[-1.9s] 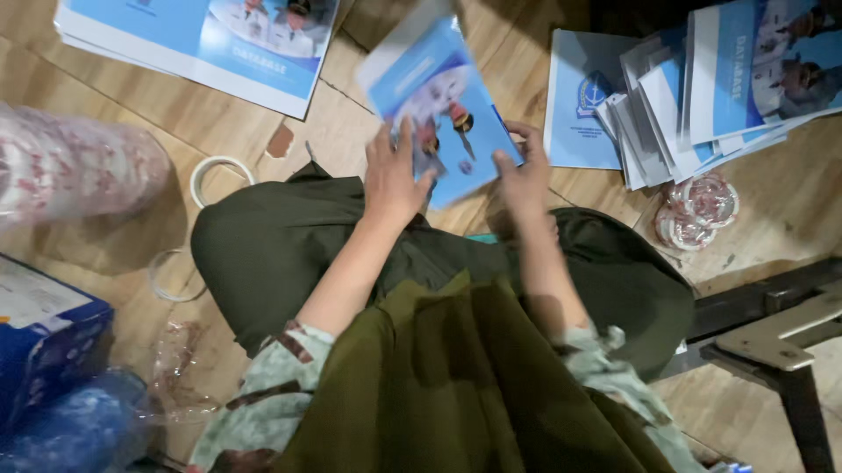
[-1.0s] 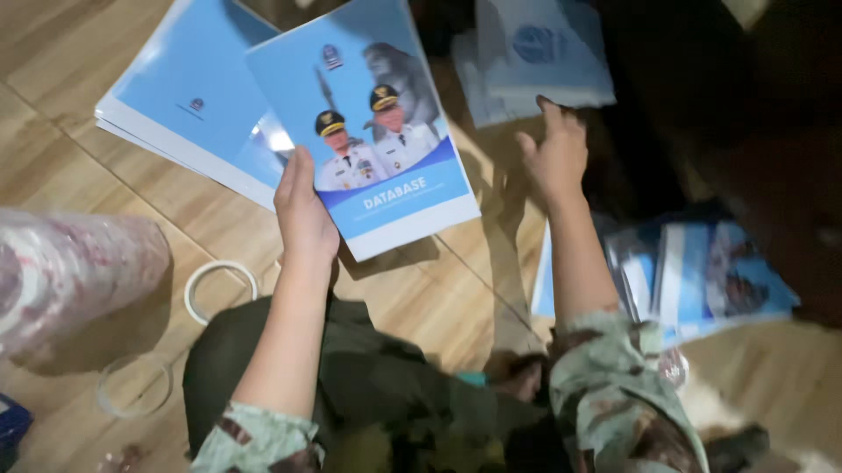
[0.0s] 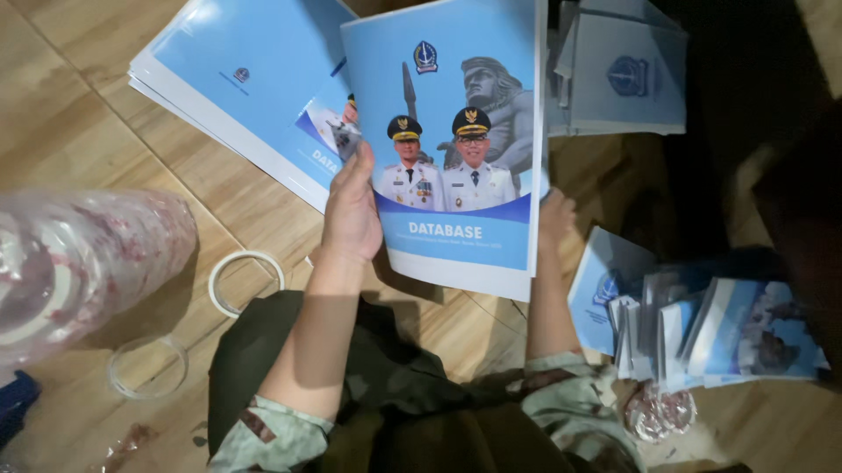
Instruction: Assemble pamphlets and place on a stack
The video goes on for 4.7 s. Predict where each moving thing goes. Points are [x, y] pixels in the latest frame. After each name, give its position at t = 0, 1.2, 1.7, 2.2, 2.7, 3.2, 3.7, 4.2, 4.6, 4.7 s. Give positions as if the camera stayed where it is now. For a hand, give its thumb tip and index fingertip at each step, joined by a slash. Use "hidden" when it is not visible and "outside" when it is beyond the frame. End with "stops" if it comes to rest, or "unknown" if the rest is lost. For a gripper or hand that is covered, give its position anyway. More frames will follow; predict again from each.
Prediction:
blue DATABASE pamphlet cover: [447, 145] [487, 226] [552, 226] [557, 241] [565, 241] [563, 249] [559, 232] [540, 225] [555, 251] [556, 256]
pale blue inner booklet with crest: [543, 177] [655, 216] [629, 146] [635, 151] [653, 154] [666, 175] [651, 151] [616, 145] [621, 208] [616, 212]
left hand: [356, 148]/[381, 137] [430, 188]/[448, 188] [439, 195]/[458, 191] [449, 210]/[469, 194] [441, 211]/[464, 195] [444, 220]/[477, 192] [446, 207]/[468, 186] [472, 223]/[470, 208] [481, 248]/[485, 228] [482, 249]/[485, 232]
right hand: [541, 200]/[555, 195] [611, 296]/[672, 273] [542, 286]/[586, 264] [535, 308]/[566, 292] [555, 309]/[605, 296] [556, 320]/[613, 300] [553, 312]/[605, 278] [576, 298]/[616, 259] [659, 265]/[681, 229] [681, 264]/[675, 238]

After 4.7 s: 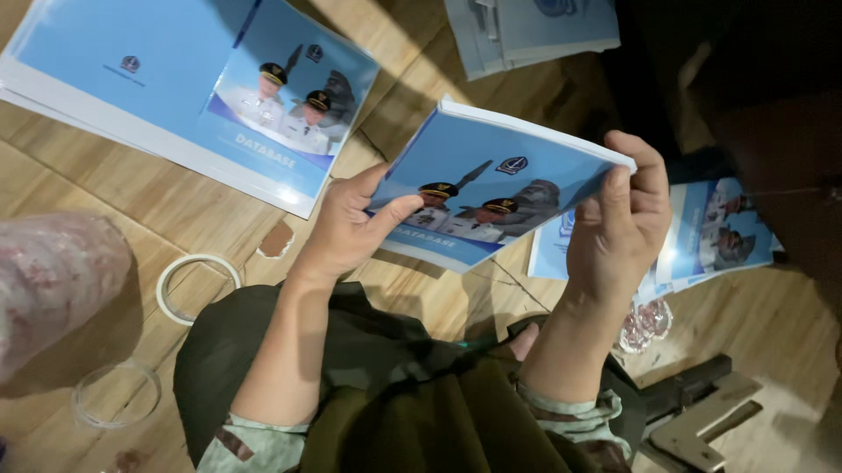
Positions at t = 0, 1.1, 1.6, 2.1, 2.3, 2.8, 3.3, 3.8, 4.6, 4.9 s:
blue DATABASE pamphlet cover: [493, 191] [686, 250] [709, 240] stops
blue DATABASE pamphlet cover: [210, 85] [210, 85] [210, 85] [323, 140] [412, 172] [496, 244] [445, 307] [453, 317] [453, 339] [452, 339]
left hand: [425, 202]/[425, 183] [403, 170]/[400, 148] [351, 193]/[313, 148] [416, 230]/[427, 237] [474, 247]/[478, 229] [479, 258]/[489, 232] [484, 263]/[470, 228] [488, 272]/[465, 267] [491, 300]/[469, 301] [490, 297]/[468, 302]
right hand: [625, 176]/[618, 151] [716, 290]/[719, 275] [704, 290]/[718, 270] [473, 204]/[462, 188] [507, 202]/[517, 177] [508, 269]/[594, 169] [480, 270]/[487, 282] [503, 266]/[513, 245] [514, 273]/[520, 264] [507, 274]/[514, 265]

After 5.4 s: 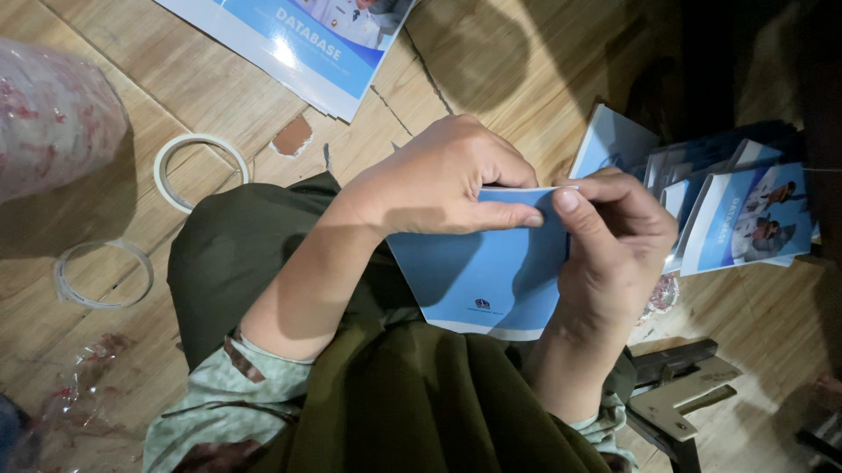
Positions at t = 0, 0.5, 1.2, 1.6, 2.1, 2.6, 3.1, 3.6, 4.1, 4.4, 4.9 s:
blue DATABASE pamphlet cover: [484, 263] [490, 260] [487, 253] [480, 258] [479, 256] [481, 242] [507, 249] [568, 243] [561, 247] [553, 243] [537, 239]
left hand: [540, 222]/[508, 226] [542, 210]/[487, 216] [534, 207]/[491, 214] [529, 207]/[501, 214] [529, 203]/[497, 208] [529, 183]/[499, 192] [533, 188]/[480, 188] [552, 224]/[493, 201] [545, 222]/[499, 205] [542, 218]/[488, 199] [538, 212]/[487, 199]
right hand: [558, 198]/[567, 193] [559, 216]/[558, 206] [553, 193]/[560, 186] [548, 184]/[556, 181] [546, 180]/[550, 177] [540, 210]/[542, 191] [560, 225]/[555, 204] [562, 267]/[564, 255] [558, 255]/[563, 259] [570, 244]/[572, 241] [567, 220]/[575, 220]

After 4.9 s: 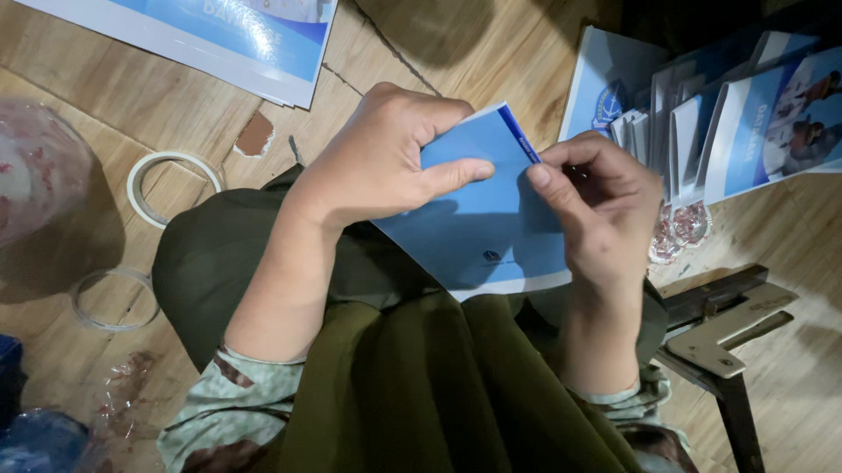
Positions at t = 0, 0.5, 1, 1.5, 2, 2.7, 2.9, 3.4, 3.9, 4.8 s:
blue DATABASE pamphlet cover: [476, 210] [491, 57] [468, 97] [474, 100] [516, 106] [463, 78] [449, 57] [453, 64] [455, 68] [455, 72]
left hand: [495, 174]/[435, 170] [507, 154]/[534, 121] [440, 125]/[410, 126] [435, 128]/[404, 125] [477, 119]/[454, 116] [415, 133]/[414, 74] [433, 143]/[440, 110] [458, 173]/[467, 113] [458, 171]/[467, 111] [447, 135]/[474, 102]
right hand: [534, 176]/[545, 173] [544, 145]/[574, 107] [496, 162]/[511, 154] [491, 168]/[505, 132] [533, 164]/[549, 130] [480, 172]/[510, 160] [475, 170]/[503, 164] [500, 134]/[526, 138] [509, 95]/[535, 101] outside/[561, 17]

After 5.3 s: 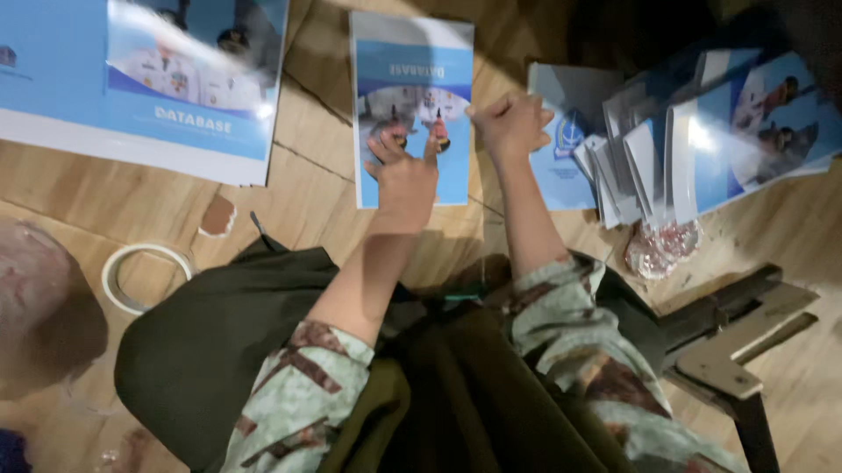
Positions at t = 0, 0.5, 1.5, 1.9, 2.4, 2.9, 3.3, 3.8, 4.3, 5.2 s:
blue DATABASE pamphlet cover: [413, 110] [415, 123] [413, 115] [416, 112] [417, 114] [426, 133] [432, 137] [429, 148] [419, 160] [421, 173]
small green creasing tool: [460, 298] [472, 300] [458, 109] [462, 17] [458, 79] [474, 294] stops
left hand: [428, 192]/[436, 140] [435, 196]/[432, 128] [418, 172]/[436, 138] [419, 173]/[437, 137] [421, 167]/[439, 134] [432, 208]/[422, 153] [379, 179]/[366, 166] [394, 186]/[364, 201] [384, 187]/[359, 199] [386, 188]/[363, 201]
right hand: [469, 118]/[493, 129] [481, 305]/[486, 279] [472, 116]/[467, 87] [472, 26]/[475, 20] [480, 102]/[468, 74] [478, 273]/[475, 261] [472, 203]/[472, 194] [468, 208]/[478, 199] [459, 215]/[459, 199] [460, 221]/[457, 203]

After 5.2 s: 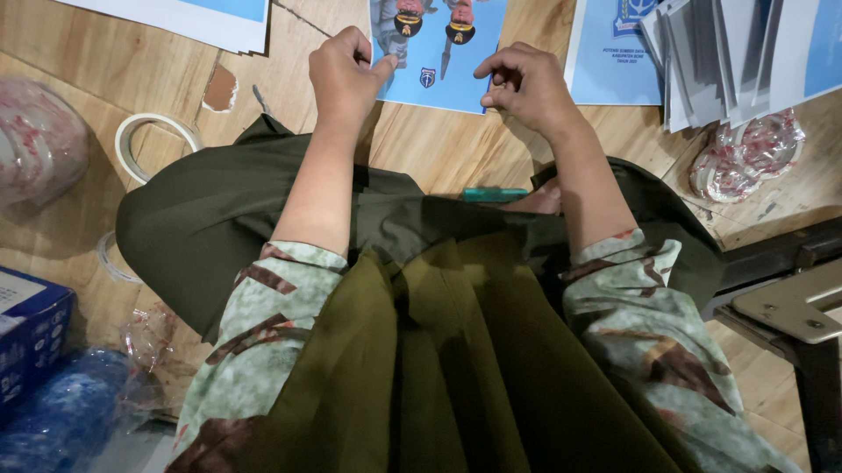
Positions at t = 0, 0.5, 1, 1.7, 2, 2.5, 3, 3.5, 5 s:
blue DATABASE pamphlet cover: [437, 42] [438, 46] [437, 47] [437, 51] [437, 53] [438, 48] [443, 44] [442, 45] outside
left hand: [396, 64]/[367, 73] [400, 62]/[367, 74] [400, 63]/[367, 74] [399, 59]/[365, 72] [395, 61]/[367, 72] [399, 53]/[361, 70] [404, 55]/[370, 65] [406, 58]/[372, 65] [429, 68]/[450, 12]
right hand: [483, 109]/[479, 83] [486, 105]/[478, 84] [483, 112]/[479, 85] [482, 116]/[480, 86] [488, 105]/[478, 84] [482, 114]/[479, 86] [483, 119]/[480, 86] [483, 119]/[480, 85] [503, 8]/outside

